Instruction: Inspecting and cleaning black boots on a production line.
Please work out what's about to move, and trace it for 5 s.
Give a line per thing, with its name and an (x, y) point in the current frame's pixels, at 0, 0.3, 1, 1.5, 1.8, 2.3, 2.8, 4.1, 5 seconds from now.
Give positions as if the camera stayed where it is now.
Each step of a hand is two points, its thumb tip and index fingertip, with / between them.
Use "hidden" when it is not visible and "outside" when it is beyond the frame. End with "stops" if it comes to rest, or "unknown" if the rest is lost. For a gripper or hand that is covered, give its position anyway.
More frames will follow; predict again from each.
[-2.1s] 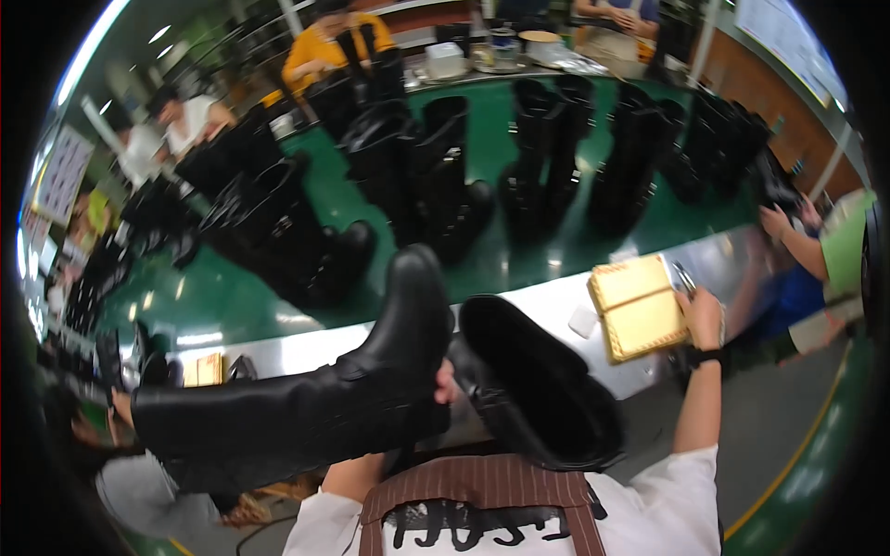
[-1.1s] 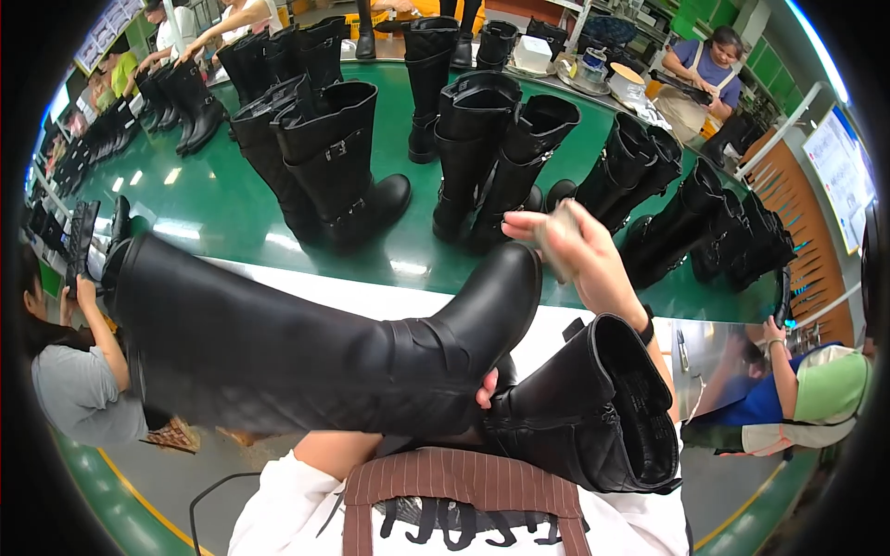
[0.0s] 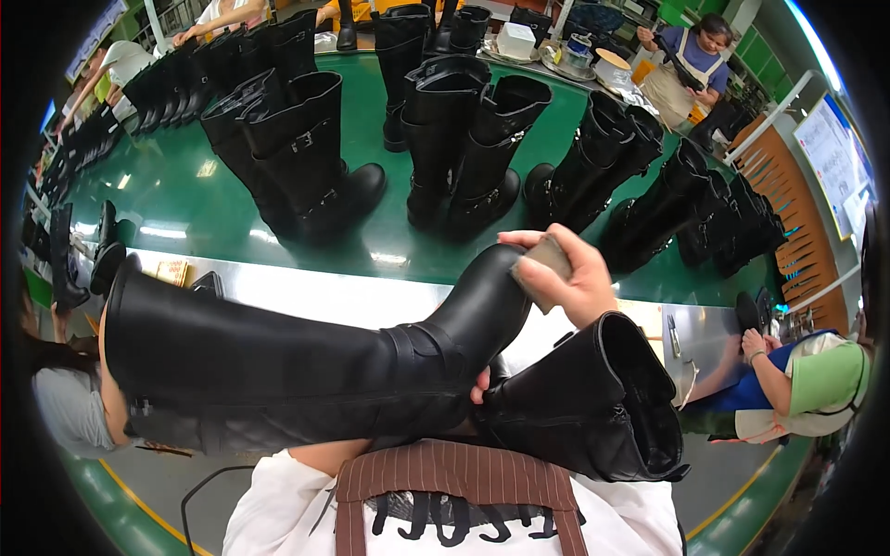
tall black buckled boot (left foot): (334, 373) (343, 440) (342, 329) (398, 227) (461, 231) (469, 220) (466, 221) (668, 144) (523, 67)
tall black buckled boot (right foot): (577, 403) (577, 403) (573, 387) (545, 310) (583, 275) (580, 256) (579, 245) (711, 201) (540, 68)
small grey-brown cleaning block: (542, 271) (595, 299) (656, 333) (677, 345) (677, 345) (677, 345) (677, 345) (677, 345) hidden
left hand: (467, 323)/(498, 345) (461, 331)/(493, 351) (406, 355)/(439, 368) (404, 338)/(454, 334) (393, 326)/(450, 312) (387, 326)/(436, 306) (400, 327)/(445, 309) (417, 288)/(457, 294) (398, 292)/(422, 292)
right hand: (528, 247)/(531, 243) (606, 226)/(609, 228) (576, 363)/(589, 332) (549, 343)/(504, 340) (601, 351)/(556, 331) (602, 357)/(561, 331) (589, 357)/(549, 331) (818, 132)/(813, 118) (559, 52)/(552, 30)

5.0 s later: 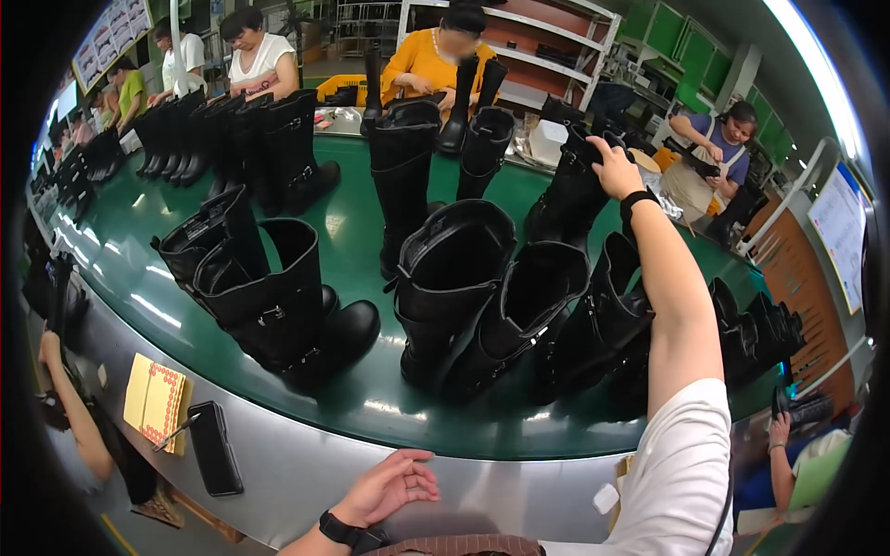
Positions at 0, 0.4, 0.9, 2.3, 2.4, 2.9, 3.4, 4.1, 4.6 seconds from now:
tall black buckled boot (right foot): (577, 195) (597, 171) stops
tall black quilted boot (left foot): (403, 188) (403, 188) (423, 206) (521, 478) (494, 475) (442, 457) (423, 518) (388, 501) (378, 523)
tall black quilted boot (right foot): (483, 153) (483, 153) (472, 204) outside outside (648, 506) (645, 552) (664, 530) outside
left hand: (404, 459)/(429, 457) (415, 460)/(435, 456) (421, 460)/(441, 456) outside/(506, 518) outside/(506, 530) outside/(471, 525) outside/(501, 544) outside/(497, 539) outside/(515, 543)
right hand: (595, 168)/(590, 141) (438, 120)/(462, 91) (455, 127)/(478, 126) unknown

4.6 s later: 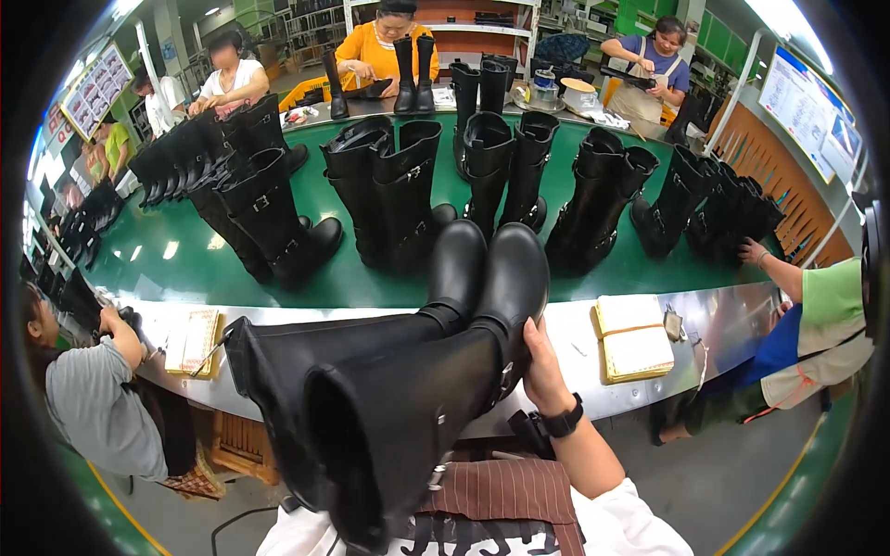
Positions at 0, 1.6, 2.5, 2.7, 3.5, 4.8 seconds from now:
tall black quilted boot (left foot): (348, 354) (440, 234) (474, 250) (520, 290) (524, 323) (459, 296)
tall black quilted boot (right foot): (431, 389) (542, 227) (571, 267) (629, 324) (560, 370) (569, 350)
left hand: (460, 401)/(457, 355) (398, 336)/(427, 319) (432, 335)/(455, 318) (433, 336)/(468, 330) (445, 343)/(437, 311) (410, 271)/(401, 204)
right hand: (529, 321)/(521, 297) (579, 341)/(549, 330) (531, 369)/(563, 313) (650, 306)/(704, 210) (592, 278)/(580, 218) (583, 341)/(515, 328)

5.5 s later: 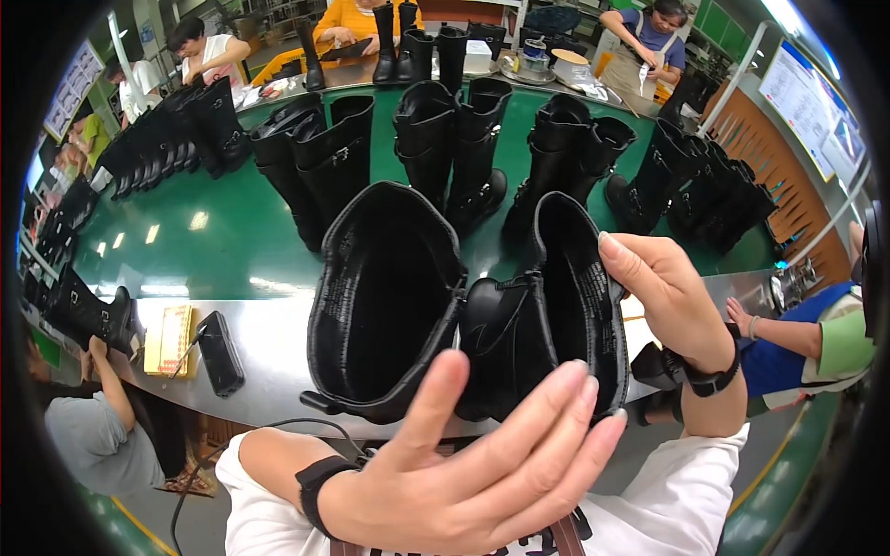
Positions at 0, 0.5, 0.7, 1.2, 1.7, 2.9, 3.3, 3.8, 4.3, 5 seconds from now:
tall black quilted boot (left foot): (387, 306) (387, 306) (387, 306) (387, 306) (387, 306) (390, 352) (369, 333) (335, 368) (354, 339) (363, 307)
tall black quilted boot (right foot): (545, 320) (564, 320) (565, 319) (569, 322) (560, 324) (608, 343) (622, 329) (450, 366) (632, 380) (682, 423)
left hand: (565, 467)/(593, 437) (578, 448)/(609, 440) (593, 460)/(622, 438) (586, 468)/(630, 452) (422, 445)/(325, 418) (420, 405)/(461, 387) (428, 398)/(443, 372) (448, 381)/(431, 359) (438, 373)/(428, 353) (591, 372)/(542, 281)
right hand: (604, 242)/(587, 283) (623, 252)/(574, 251) (625, 254)/(578, 250) (643, 259)/(591, 262) (537, 436)/(544, 365) (590, 404)/(556, 376) (572, 402)/(555, 357) (523, 365)/(555, 293) (578, 308)/(527, 308) (621, 353)/(562, 370)

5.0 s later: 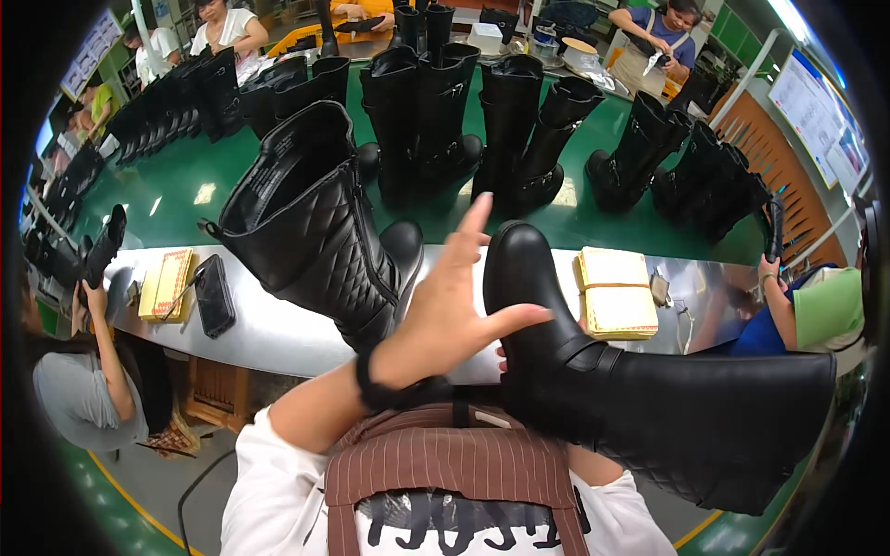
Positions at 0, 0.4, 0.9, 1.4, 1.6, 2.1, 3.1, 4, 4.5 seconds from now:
tall black quilted boot (left foot): (317, 236) (317, 236) (317, 236) (317, 236) (317, 236) (296, 208) (445, 154) (448, 156) (590, 275)
tall black quilted boot (right foot): (647, 396) (650, 378) (649, 387) (652, 411) (645, 362) (392, 256) (579, 176) (548, 177) (623, 340)
left hand: (528, 308)/(478, 210) (471, 214)/(499, 221) (518, 273)/(524, 247) (524, 293)/(534, 248) (475, 337)/(479, 294) (408, 344)/(401, 311) (391, 261)/(438, 252) (391, 269)/(429, 256) (445, 292)/(479, 300)
right hand: (580, 311)/(514, 322) (594, 324)/(534, 329) (599, 321)/(541, 321) (598, 318)/(540, 321) (578, 310)/(532, 318) (480, 285)/(455, 286) (598, 285)/(553, 262) (572, 294)/(531, 277) (763, 261)/(804, 192)

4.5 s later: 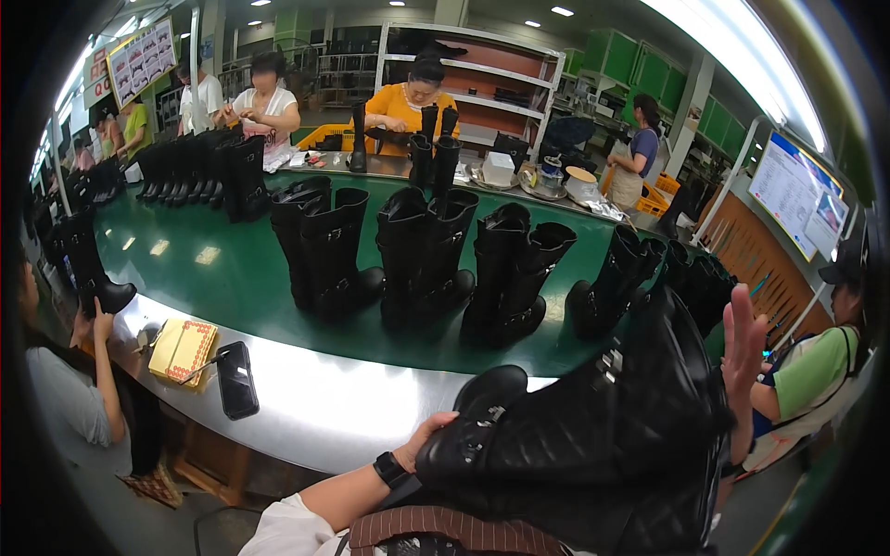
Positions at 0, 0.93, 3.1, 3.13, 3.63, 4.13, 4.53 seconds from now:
tall black quilted boot (left foot): (570, 403) (624, 105) (516, 173) stops
tall black quilted boot (right foot): (598, 452) (666, 149) (543, 182) stops
tall black boot with straps (left foot): (403, 257) (403, 257) (334, 357) (331, 355) (384, 371) (468, 375) (440, 345)
tall black boot with straps (right foot): (445, 260) (445, 260) (496, 356) (512, 351) (555, 377) (550, 370) (585, 373)
left hand: (447, 414)/(476, 422) (411, 355)/(437, 359) (370, 405)/(364, 396) (373, 405)/(369, 397) (433, 419)/(418, 403) (483, 429)/(387, 373) (461, 409)/(457, 378)
right hand: (706, 381)/(746, 319) (762, 99)/(780, 90) (526, 348)/(523, 327) (551, 354)/(551, 334) (580, 448)/(653, 358) (542, 435)/(542, 416) (605, 449)/(621, 434)

